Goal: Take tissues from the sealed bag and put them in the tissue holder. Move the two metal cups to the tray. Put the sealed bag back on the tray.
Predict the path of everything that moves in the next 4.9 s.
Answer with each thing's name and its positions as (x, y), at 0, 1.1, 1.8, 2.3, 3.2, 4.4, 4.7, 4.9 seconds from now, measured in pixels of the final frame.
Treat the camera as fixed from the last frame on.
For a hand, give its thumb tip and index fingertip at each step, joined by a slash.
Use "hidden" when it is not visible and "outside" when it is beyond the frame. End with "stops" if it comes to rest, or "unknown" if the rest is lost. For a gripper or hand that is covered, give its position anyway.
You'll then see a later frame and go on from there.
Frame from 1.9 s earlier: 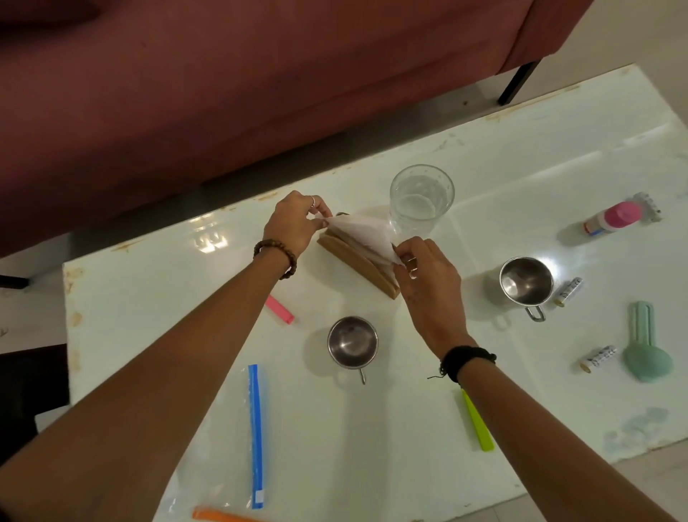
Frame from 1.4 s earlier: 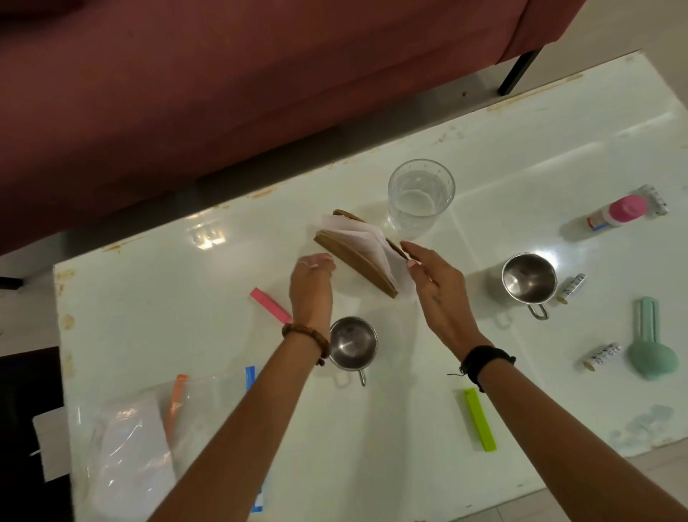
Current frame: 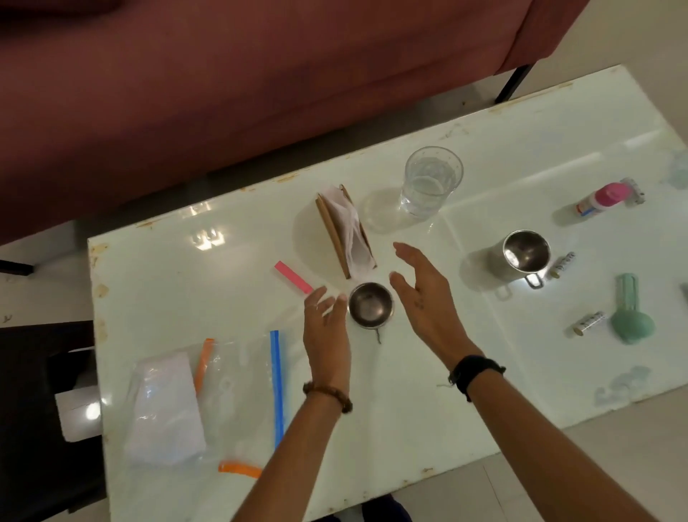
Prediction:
small steel cup: (371, 306) (335, 323) outside outside outside outside stops
small steel cup: (525, 252) (457, 299) outside outside outside stops
clear zip bag of tissues with blue seal: (199, 404) (199, 404) (199, 404) (199, 404) (199, 404) (208, 399) (184, 406) (130, 422)
left hand: (342, 296)/(329, 285) (340, 346)/(352, 358) outside outside outside (266, 424)/(251, 372) (234, 465)/(225, 425) (110, 476)/(141, 461)
right hand: (393, 271)/(395, 243) (466, 316)/(448, 336) outside outside outside (266, 404)/(272, 398) (239, 403)/(248, 394) (190, 404)/(210, 386)

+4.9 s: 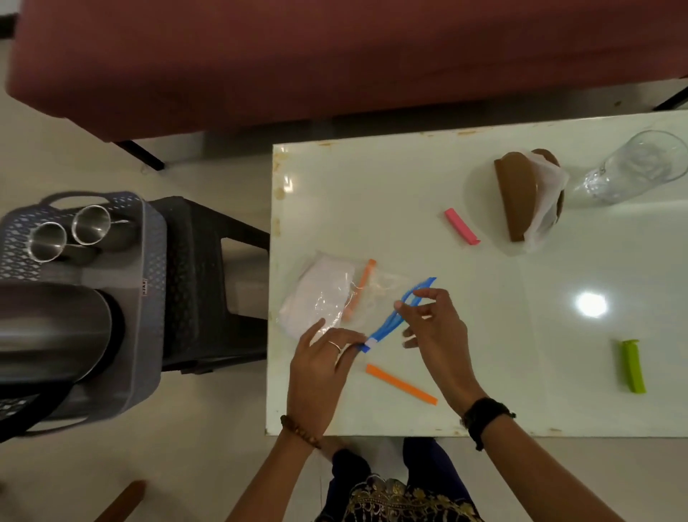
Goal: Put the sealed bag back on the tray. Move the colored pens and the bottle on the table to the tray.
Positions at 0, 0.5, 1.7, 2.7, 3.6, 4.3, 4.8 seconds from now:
clear zip bag of tissues with blue seal: (346, 301) (263, 286) (68, 237) (79, 244) (67, 240) stops
orange stick clip: (359, 291) (359, 291) (359, 291) (359, 291) (359, 291) (358, 289) (148, 301)
orange stick clip: (401, 384) (401, 384) (401, 384) (401, 384) (401, 384) (389, 377) (219, 315)
left hand: (357, 333)/(358, 334) (207, 277)/(222, 271) (98, 300)/(45, 276) (126, 264)/(65, 266) (337, 324)/(347, 308) (349, 312)/(350, 292) (152, 334)/(143, 312)
right hand: (399, 302)/(411, 294) (238, 286)/(252, 274) (53, 260)/(38, 241) (84, 244)/(84, 245) (375, 335)/(362, 326) (409, 379)/(409, 384) (203, 325)/(213, 314)

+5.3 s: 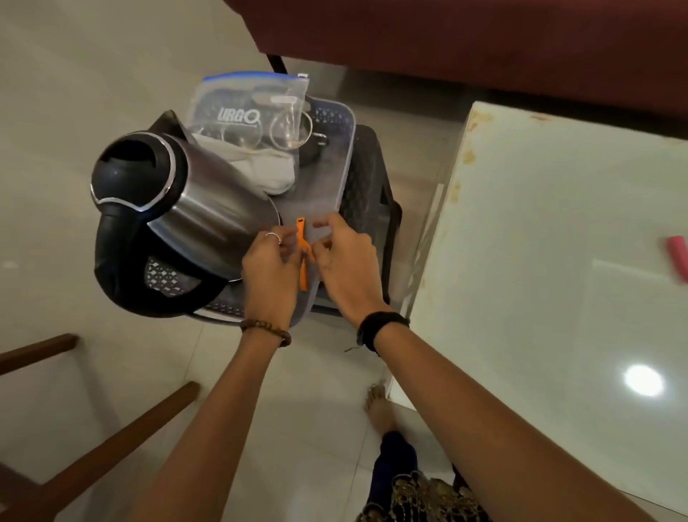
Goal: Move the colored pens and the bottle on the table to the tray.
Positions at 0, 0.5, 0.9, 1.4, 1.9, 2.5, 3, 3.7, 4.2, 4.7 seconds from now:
pink clip: (678, 258) (678, 258) (678, 258) (682, 296) (572, 217) (293, 232) (295, 248) stops
lime green clip: outside outside outside outside (548, 254) (305, 232) (288, 231) stops
left hand: (298, 247)/(296, 230) (611, 294)/(625, 288) outside outside (596, 213)/(602, 186) (299, 221)/(286, 192) (507, 237)/(516, 214) outside outside outside
right hand: (315, 233)/(314, 222) (622, 297)/(623, 281) outside outside (588, 232)/(601, 215) (300, 213)/(295, 192) (506, 236)/(525, 212) outside outside outside

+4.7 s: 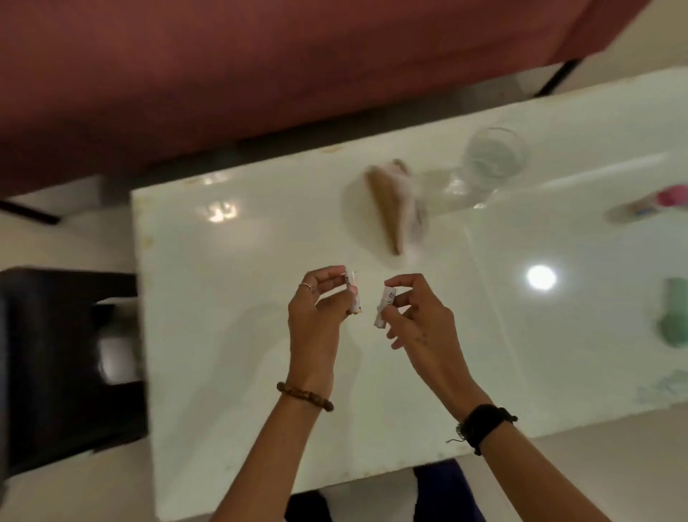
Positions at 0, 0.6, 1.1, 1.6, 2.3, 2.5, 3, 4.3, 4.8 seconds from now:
small white battery: (353, 292) outside outside hidden hidden hidden hidden hidden hidden
small white battery: (385, 307) outside hidden hidden hidden hidden hidden hidden hidden
left hand: (353, 291)/(348, 270) outside outside (322, 320)/(329, 315) outside outside outside outside outside
right hand: (384, 310)/(383, 289) outside outside (344, 317)/(341, 315) outside outside outside outside outside

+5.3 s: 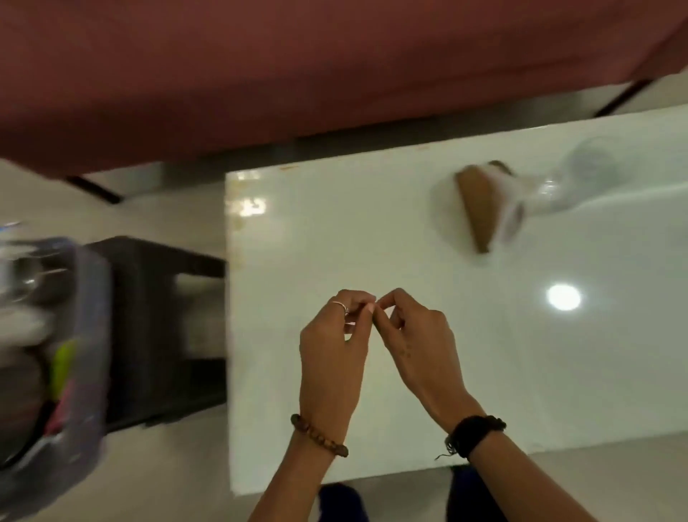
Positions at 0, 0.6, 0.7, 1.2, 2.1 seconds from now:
mint green scoop clip: outside outside outside outside (35, 398)
left hand: (374, 305)/(383, 302) outside outside outside outside
right hand: (371, 304)/(373, 314) outside outside outside outside/(25, 398)

